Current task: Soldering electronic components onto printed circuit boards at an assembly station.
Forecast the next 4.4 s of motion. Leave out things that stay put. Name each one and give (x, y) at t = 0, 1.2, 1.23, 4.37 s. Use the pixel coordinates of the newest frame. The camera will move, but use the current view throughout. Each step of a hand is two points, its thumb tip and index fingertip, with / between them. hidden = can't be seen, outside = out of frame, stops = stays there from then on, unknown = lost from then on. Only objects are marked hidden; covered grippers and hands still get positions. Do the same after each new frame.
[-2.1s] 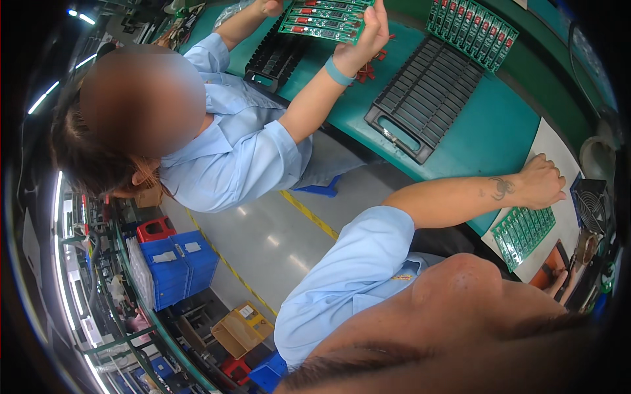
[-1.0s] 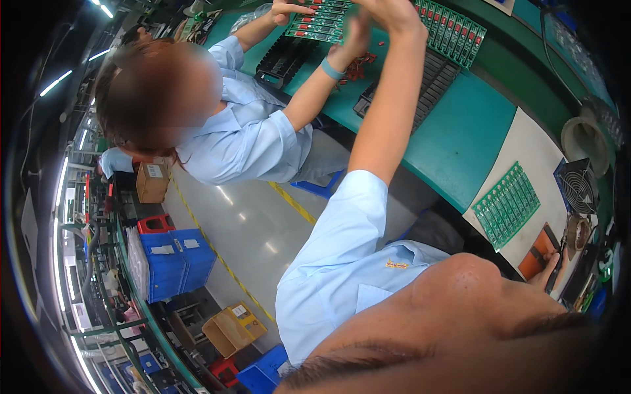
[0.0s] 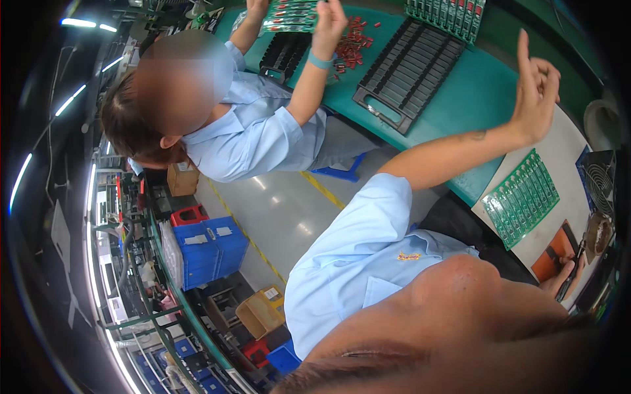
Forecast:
black soldering iron: (577, 260) (560, 272) (558, 271) (536, 262)
green circuit board panel: (521, 198) (530, 211) (530, 211) (522, 203)
left hand: (548, 73)/(517, 32) (547, 180)/(555, 172) (546, 181)/(555, 173) (534, 181)/(543, 180)
right hand: (572, 265)/(580, 255) (551, 275)/(568, 265) (547, 274)/(565, 264) (525, 267)/(540, 251)

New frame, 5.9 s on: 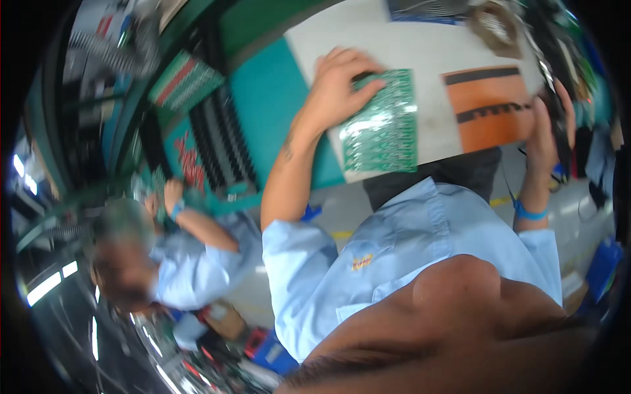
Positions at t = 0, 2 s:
black soldering iron: (550, 94) (527, 105)
right hand: (536, 103)/(546, 82) (513, 109)/(522, 91)

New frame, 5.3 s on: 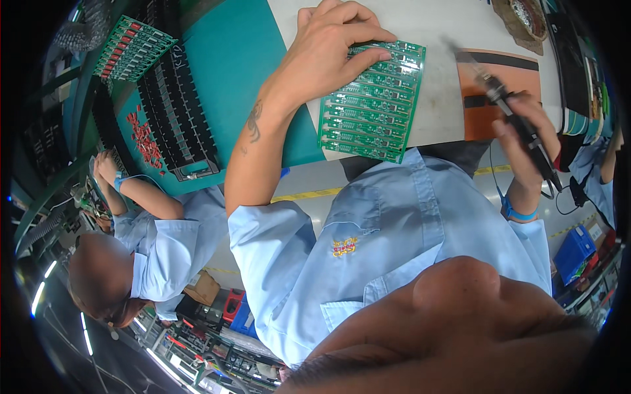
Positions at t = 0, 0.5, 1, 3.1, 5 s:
black soldering iron: (507, 106) (482, 121) (479, 117) (484, 115) (481, 112)
right hand: (501, 121)/(514, 93) (475, 142)/(472, 112) (476, 142)/(474, 113) (480, 137)/(480, 109) (478, 136)/(479, 106)

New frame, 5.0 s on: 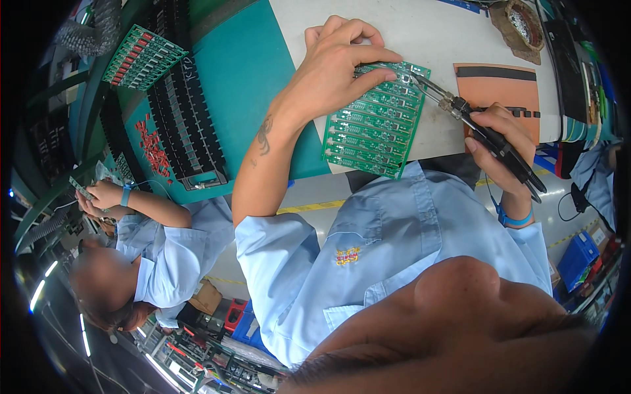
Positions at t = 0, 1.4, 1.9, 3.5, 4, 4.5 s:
black soldering iron: (475, 123) (471, 120) (459, 108) (503, 76) (502, 74) (498, 68)
left hand: (391, 78)/(395, 67) (411, 63)/(409, 68) (402, 54)/(404, 65) (390, 12)/(383, 10) stops
right hand: (473, 146)/(472, 117) (454, 142)/(459, 116) (455, 130)/(457, 107) (507, 104)/(507, 77) (506, 101)/(507, 76) (506, 97)/(505, 73)

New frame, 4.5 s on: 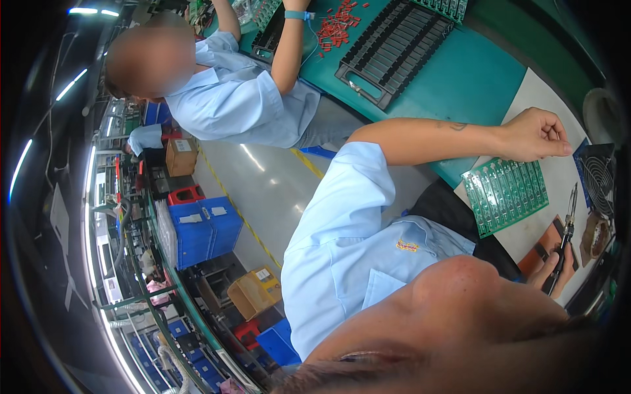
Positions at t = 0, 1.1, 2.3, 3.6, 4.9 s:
left hand: (564, 155)/(560, 149) (565, 152)/(561, 148) (561, 162)/(551, 150) (553, 155)/(548, 147) outside
right hand: (556, 257)/(566, 246) (556, 257)/(567, 245) (554, 254)/(565, 244) (561, 240)/(569, 232) (564, 231)/(572, 221)

